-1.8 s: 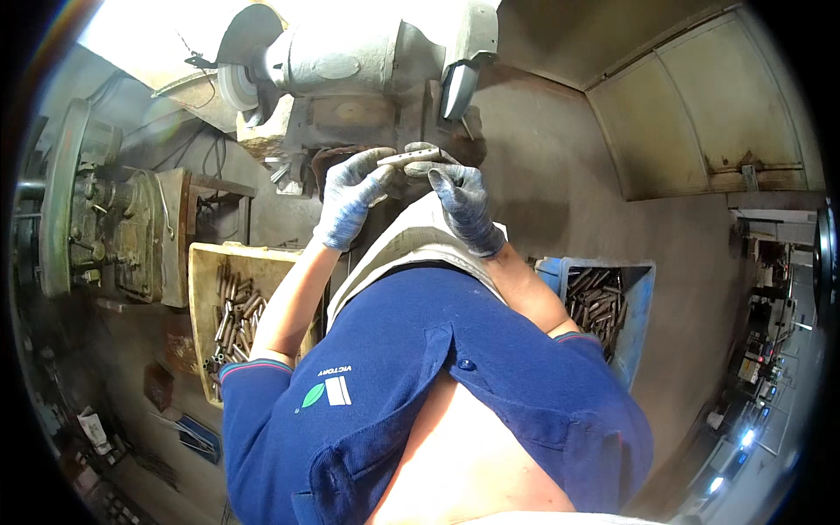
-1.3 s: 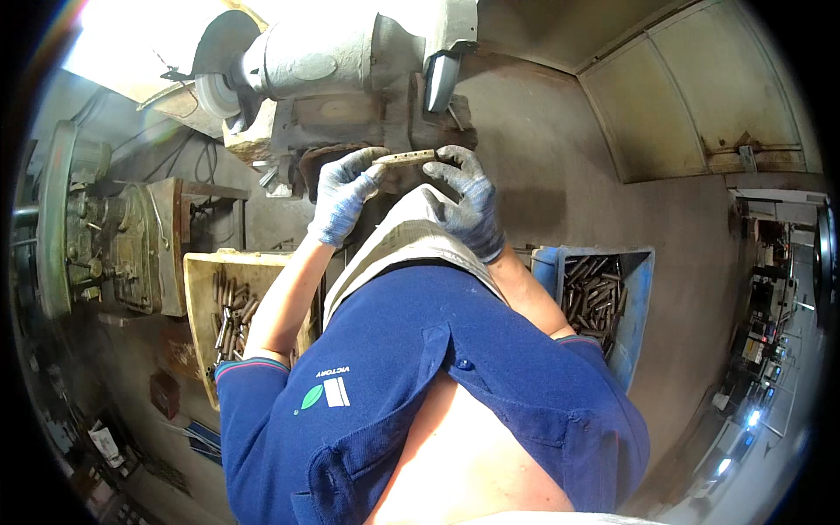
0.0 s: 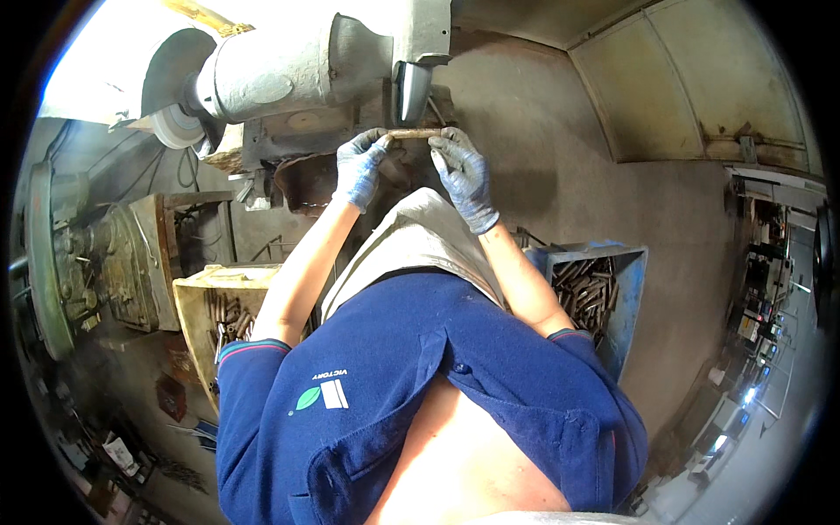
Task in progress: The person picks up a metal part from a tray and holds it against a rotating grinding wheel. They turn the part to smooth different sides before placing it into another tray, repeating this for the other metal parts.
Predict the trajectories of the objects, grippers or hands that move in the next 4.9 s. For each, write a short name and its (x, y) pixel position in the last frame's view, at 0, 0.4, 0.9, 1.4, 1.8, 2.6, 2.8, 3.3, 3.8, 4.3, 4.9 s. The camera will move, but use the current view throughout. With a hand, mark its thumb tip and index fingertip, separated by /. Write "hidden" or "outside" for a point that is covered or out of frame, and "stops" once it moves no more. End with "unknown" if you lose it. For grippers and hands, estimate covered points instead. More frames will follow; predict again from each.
perforated metal tube: (415, 133) (424, 126) (405, 127) (393, 125) (392, 149) (399, 144) (401, 143) (418, 129) (433, 126) (394, 123) (402, 121)
left hand: (386, 139)/(390, 135) (401, 130)/(405, 125) (383, 129)/(389, 127) (373, 126)/(376, 124) (359, 153)/(365, 151) (369, 147)/(372, 147) (371, 143)/(374, 143) (390, 134)/(391, 129) (412, 129)/(415, 125) (373, 125)/(375, 123) (384, 122)/(386, 120)
right hand: (431, 155)/(432, 142) (443, 141)/(442, 137) (427, 136)/(423, 138) (416, 132)/(412, 135) (421, 181)/(419, 157) (431, 177)/(428, 157) (430, 174)/(427, 155) (438, 157)/(438, 141) (456, 145)/(454, 139) (418, 138)/(417, 133) (427, 130)/(424, 137)

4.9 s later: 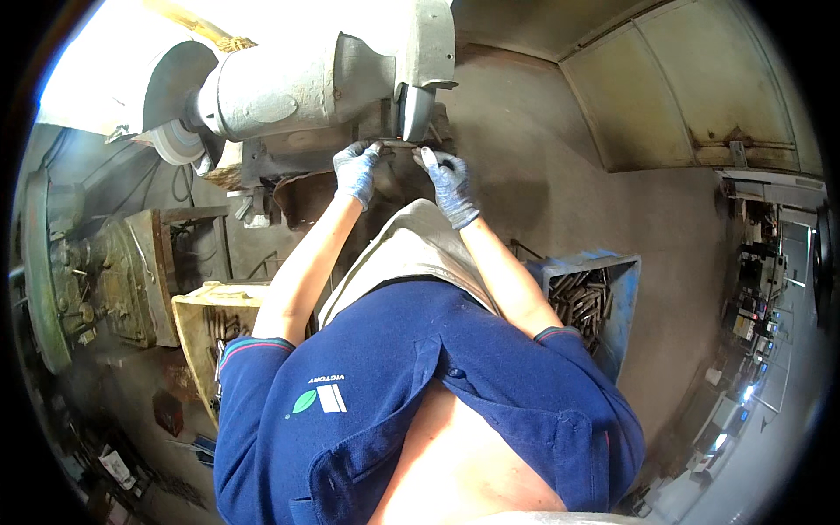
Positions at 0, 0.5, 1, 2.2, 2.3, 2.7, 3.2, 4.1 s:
perforated metal tube: (398, 143) (397, 168) (507, 226) hidden hidden hidden hidden hidden
left hand: (380, 144)/(381, 142) (367, 175)/(369, 164) (404, 193)/(412, 181) (218, 352)/(210, 347) (217, 383)/(208, 378) (217, 367)/(213, 366) (222, 361)/(221, 358) (254, 226)/(284, 237)
right hand: (422, 152)/(419, 159) (418, 207)/(421, 183) (508, 260)/(519, 244) (431, 222)/(430, 215) (425, 224)/(424, 218) (418, 230)/(422, 227) (435, 244)/(437, 240) (321, 265)/(312, 237)

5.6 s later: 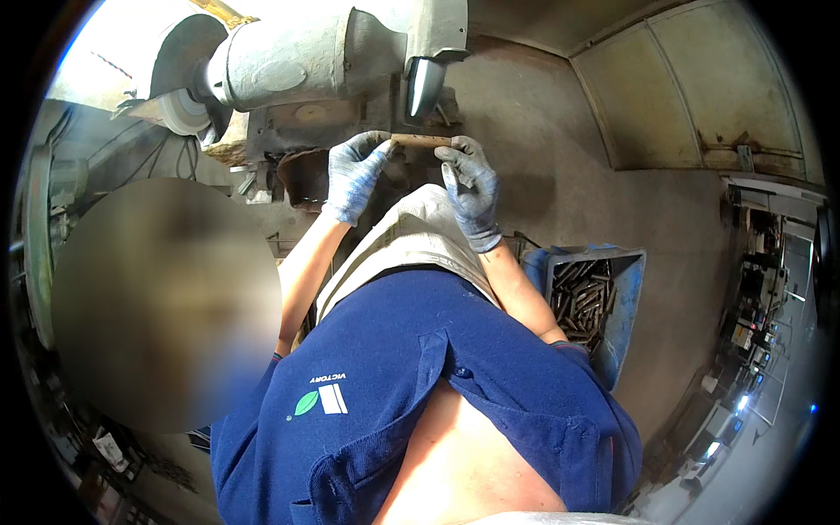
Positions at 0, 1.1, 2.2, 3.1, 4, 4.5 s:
perforated metal tube: (421, 140) (400, 121) (385, 140) (307, 162) (414, 114) (395, 112)
left hand: (388, 144)/(391, 140) (379, 123)/(380, 120) (364, 141)/(367, 137) (284, 171)/(284, 163) (390, 114)/(395, 114) (376, 114)/(380, 113)
right hand: (438, 167)/(441, 153) (424, 137)/(422, 132) (423, 150)/(408, 147) (345, 185)/(334, 166) (438, 132)/(434, 124) (422, 124)/(418, 122)

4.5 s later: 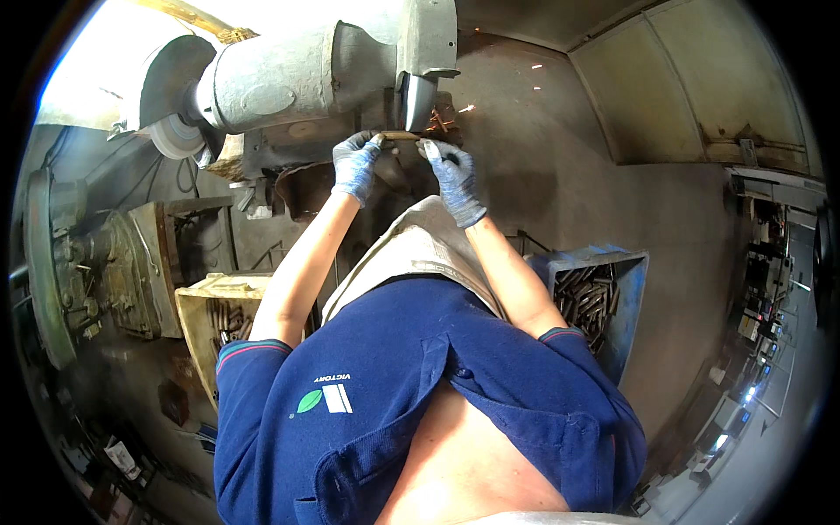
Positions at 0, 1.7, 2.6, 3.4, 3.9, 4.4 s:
perforated metal tube: (399, 135) (418, 165) (580, 364) hidden hidden hidden
left hand: (380, 137)/(384, 136) (380, 173)/(382, 159) (358, 187)/(360, 185) (239, 367)/(233, 360) (229, 374)/(230, 370) (214, 345)/(210, 329)
right hand: (426, 147)/(422, 145) (434, 217)/(446, 184) (580, 368)/(581, 372) (485, 235)/(486, 230) (474, 245)/(476, 242) (419, 305)/(405, 278)

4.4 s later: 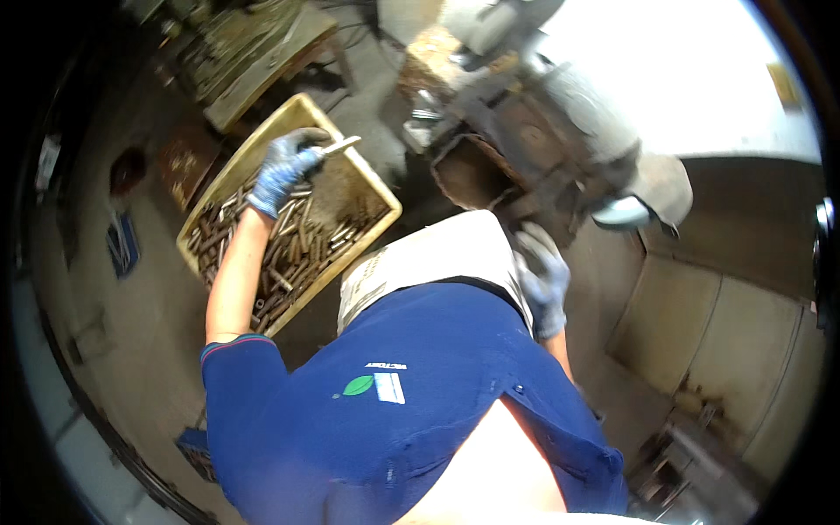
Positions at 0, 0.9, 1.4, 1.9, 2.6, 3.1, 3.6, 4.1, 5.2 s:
perforated metal tube: (336, 147) (570, 221) (580, 238) (587, 235) (590, 234) (580, 220) (572, 207) (580, 217) (594, 234)
left hand: (324, 151)/(328, 137) (549, 205)/(551, 202) (566, 221)/(567, 219) (570, 215)/(570, 214) (578, 216)/(579, 217) (568, 203)/(569, 204) (556, 190)/(557, 190) (564, 203)/(567, 200) (579, 220)/(580, 218)
right hand: (515, 266)/(522, 244) (567, 251)/(576, 239) (573, 260)/(585, 254) (586, 259)/(592, 254) (595, 252)/(592, 247) (591, 241)/(582, 237) (589, 231)/(579, 225) (570, 251)/(585, 238) (583, 265)/(597, 256)

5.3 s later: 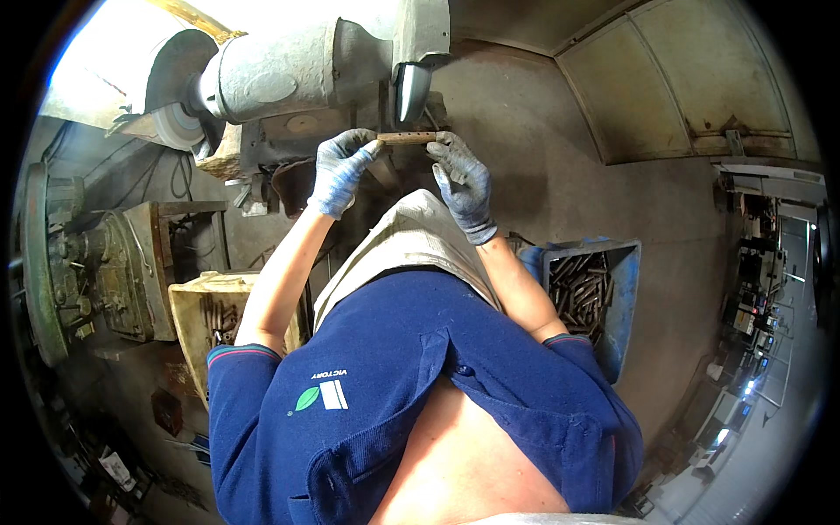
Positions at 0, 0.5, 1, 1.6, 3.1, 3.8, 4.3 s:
perforated metal tube: (408, 136) (420, 128) (411, 128) (383, 125) hidden hidden hidden
left hand: (378, 145)/(381, 141) (396, 128)/(399, 127) (390, 128)/(392, 129) (365, 129)/(368, 127) (385, 195)/(385, 189) (220, 358)/(211, 352) (229, 368)/(223, 363)
right hand: (428, 171)/(431, 149) (440, 144)/(437, 138) (432, 139)/(428, 140) (411, 136)/(407, 132) (541, 269)/(543, 264) (460, 203)/(459, 197) (463, 208)/(463, 203)

